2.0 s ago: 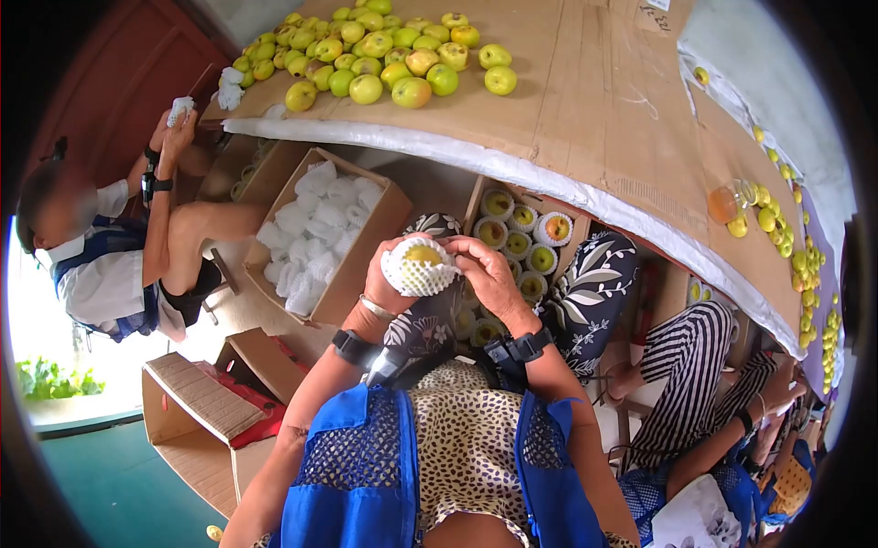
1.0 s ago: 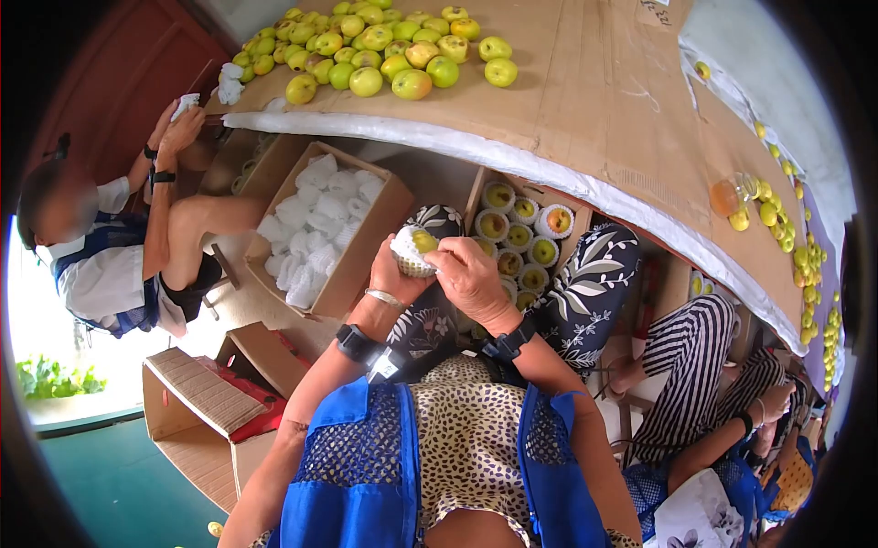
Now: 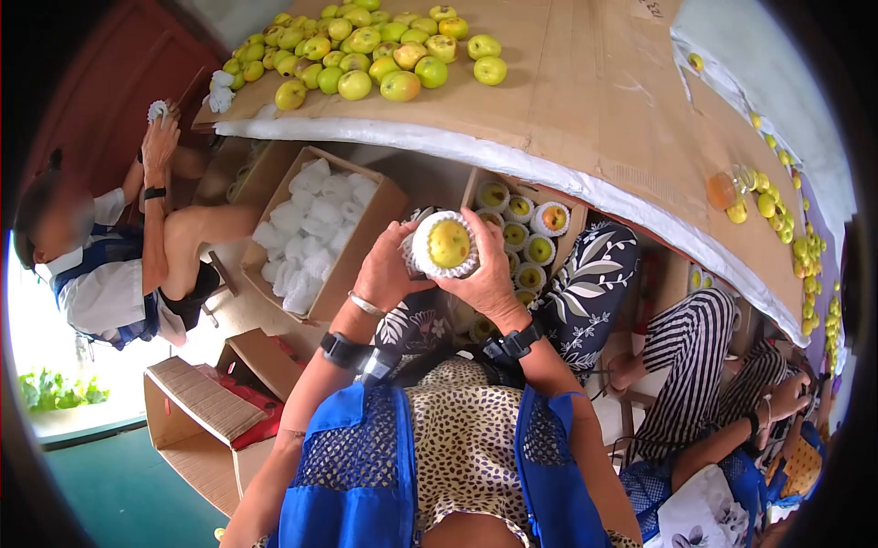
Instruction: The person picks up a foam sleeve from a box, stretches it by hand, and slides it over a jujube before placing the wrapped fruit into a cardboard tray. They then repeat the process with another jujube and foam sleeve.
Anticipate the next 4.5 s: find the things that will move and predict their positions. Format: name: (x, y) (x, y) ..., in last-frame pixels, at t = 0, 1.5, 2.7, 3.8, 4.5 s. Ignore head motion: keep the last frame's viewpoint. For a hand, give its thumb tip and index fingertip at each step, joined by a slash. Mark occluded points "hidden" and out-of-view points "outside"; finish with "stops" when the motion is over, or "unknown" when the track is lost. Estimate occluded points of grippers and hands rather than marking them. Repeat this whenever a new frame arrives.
yellow-green jujube with brown spot: (449, 244) (441, 256) (425, 277) (530, 204) (522, 202)
white foam net sleeve: (443, 247) (433, 255) (418, 273) (525, 204) (518, 204)
left hand: (401, 223)/(430, 222) (438, 254)/(431, 233) (416, 253)/(419, 252) (409, 225)/(426, 232) unknown
right hand: (437, 276)/(465, 210) (426, 287)/(454, 218) (420, 295)/(422, 245) (516, 209)/(531, 198) (509, 208)/(527, 197)

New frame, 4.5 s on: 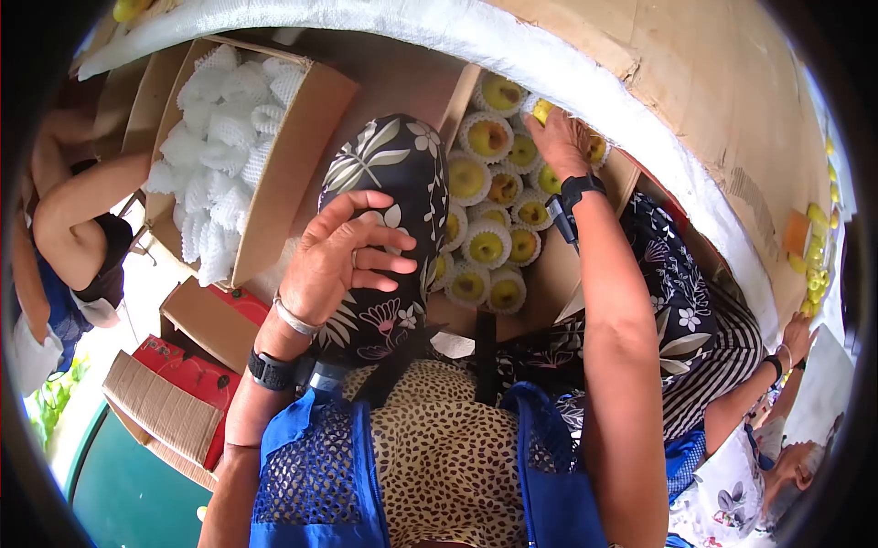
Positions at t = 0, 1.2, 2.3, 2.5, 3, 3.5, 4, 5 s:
white foam net sleeve: hidden hidden hidden hidden hidden hidden (206, 277) (183, 294)
right hand: (524, 118)/(553, 104) (434, 290)/(436, 284) (438, 281)/(439, 276) (436, 279)/(436, 274) (447, 289)/(449, 283) (447, 280)/(445, 268) (442, 272)/(437, 255) (473, 251)/(469, 234)

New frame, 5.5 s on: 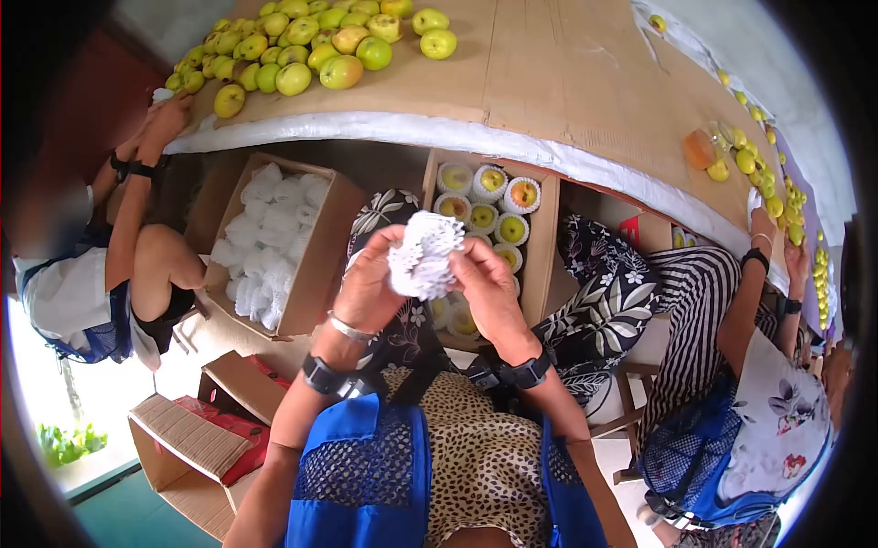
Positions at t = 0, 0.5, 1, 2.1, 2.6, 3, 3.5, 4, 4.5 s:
white foam net sleeve: (425, 255) (440, 255) (444, 268) (442, 269) (462, 241) (443, 252) (435, 239) (455, 238) (439, 247)
left hand: (392, 243)/(405, 228) (414, 275)/(411, 239) (440, 275)/(439, 253) (417, 293)/(429, 283) (416, 281)/(426, 248) (421, 247)/(431, 244) (416, 260)/(420, 252) (408, 265)/(415, 245) (392, 235)/(400, 236)
right hand: (451, 255)/(443, 254) (466, 266)/(470, 262) (468, 274)/(471, 267) (467, 262)/(458, 250) (506, 241)/(489, 220) (465, 275)/(458, 262) (485, 244)/(475, 222) (503, 241)/(495, 226) (476, 261)/(473, 257)

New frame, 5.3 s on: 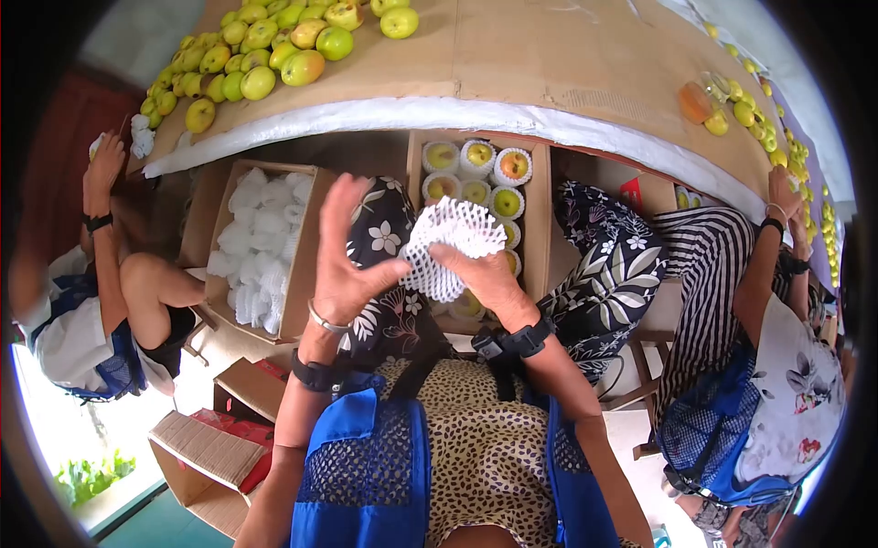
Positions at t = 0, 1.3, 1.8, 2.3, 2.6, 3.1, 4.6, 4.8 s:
white foam net sleeve: (450, 247) (431, 258) (423, 256) (446, 239) (428, 240) (277, 232) (367, 256) (351, 248)
yellow-green jujube: (399, 23) (399, 23) (399, 23) (399, 23) (399, 23) (399, 23) (484, 118) (510, 160)
left hand: (414, 266)/(356, 182) (453, 307)/(451, 297) (450, 283)/(445, 272) (450, 307)/(440, 228) (447, 284)/(417, 198) (302, 233)/(279, 202) (364, 261)/(352, 254) (340, 253)/(336, 242)
right hand: (432, 252)/(434, 216) (413, 220)/(415, 212) (388, 226)/(383, 225) (481, 160)/(462, 168) (463, 188)/(443, 196) (384, 105)/(391, 91) (482, 136)/(503, 89) (519, 177)/(519, 132)

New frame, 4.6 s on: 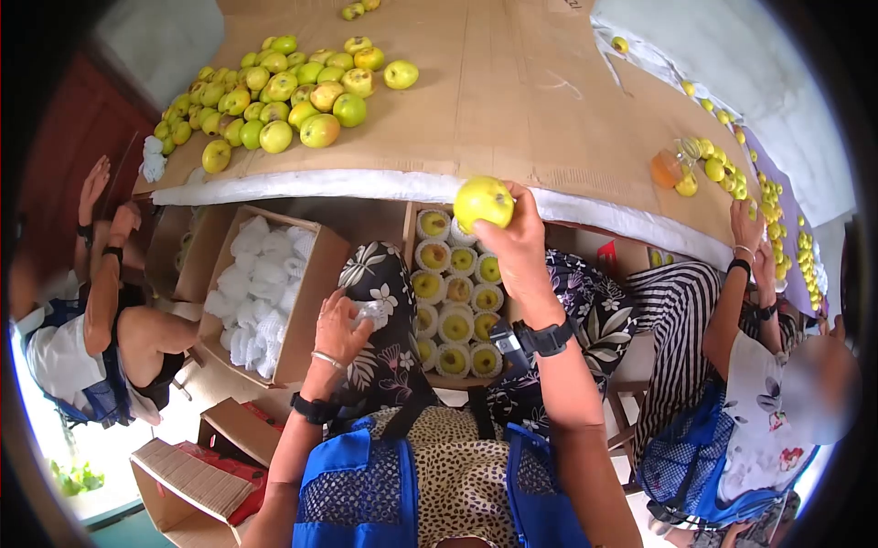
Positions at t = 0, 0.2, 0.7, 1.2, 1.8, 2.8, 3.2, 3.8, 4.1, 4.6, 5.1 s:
white foam net sleeve: (369, 314) (357, 306) (402, 263) (426, 282) (425, 282) (402, 269) (390, 270) (429, 265) (438, 265) (438, 278) (432, 300)
yellow-green jujube: (483, 204) (501, 240) (479, 299) (467, 280) (441, 307) (404, 289) (388, 279) (432, 275) (443, 274) (445, 279) (433, 296)
left hand: (366, 318)/(355, 311) (347, 310)/(343, 299) (388, 274)/(390, 265) (416, 303)/(415, 285) (416, 285)/(414, 280) (402, 305)/(385, 255) (390, 292)/(367, 251) (411, 303)/(414, 267) (410, 300)/(412, 286) (443, 331)/(448, 321) (394, 268)/(402, 239)
right hand: (481, 221)/(500, 180) (508, 255)/(509, 216) (478, 322)/(482, 262) (471, 291)/(467, 263) (432, 330)/(448, 275) (429, 295)/(430, 284) (400, 325)/(402, 310) (423, 304)/(453, 264) (437, 308)/(464, 265) (437, 306)/(460, 263) (433, 316)/(438, 276)

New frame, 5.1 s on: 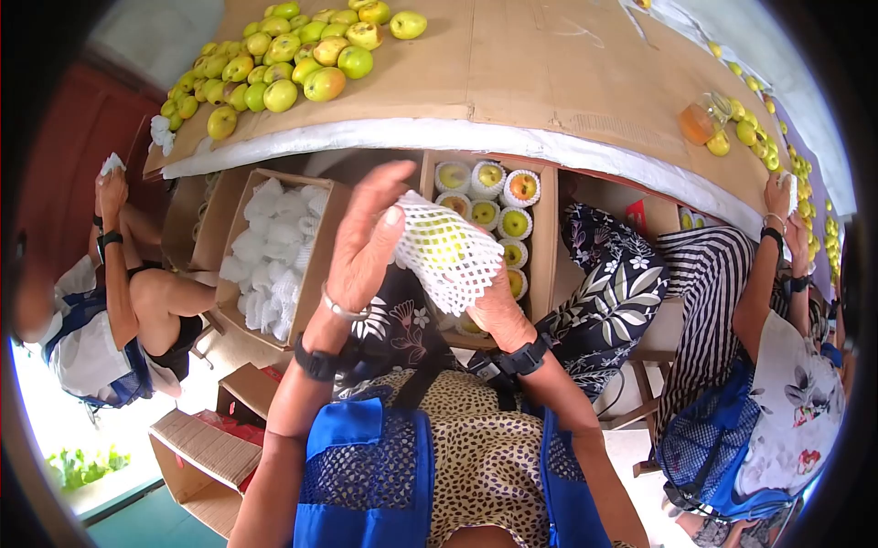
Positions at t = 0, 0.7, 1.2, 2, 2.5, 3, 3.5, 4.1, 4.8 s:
white foam net sleeve: (444, 251) (415, 261) (411, 260) (399, 254) (411, 269) (426, 261) (428, 246) (426, 250) (414, 253)
yellow-green jujube: (444, 245) (417, 257) (409, 253) (393, 254) (400, 266) (413, 261) (418, 250) (416, 252) (424, 254)
left hand: (396, 213)/(407, 182) (384, 230)/(414, 223) (372, 225)/(403, 219) (363, 227)/(402, 216) (373, 239)/(397, 226) (378, 238)/(416, 226) (377, 232)/(414, 227) (388, 230)/(412, 221) (393, 235)/(418, 226)
right hand: (445, 269)/(452, 224) (429, 277)/(433, 246) (427, 284)/(435, 246) (417, 288)/(409, 269) (405, 295)/(405, 224) (411, 291)/(414, 231) (462, 254)/(465, 204) (438, 275)/(438, 231) (410, 280)/(410, 225)

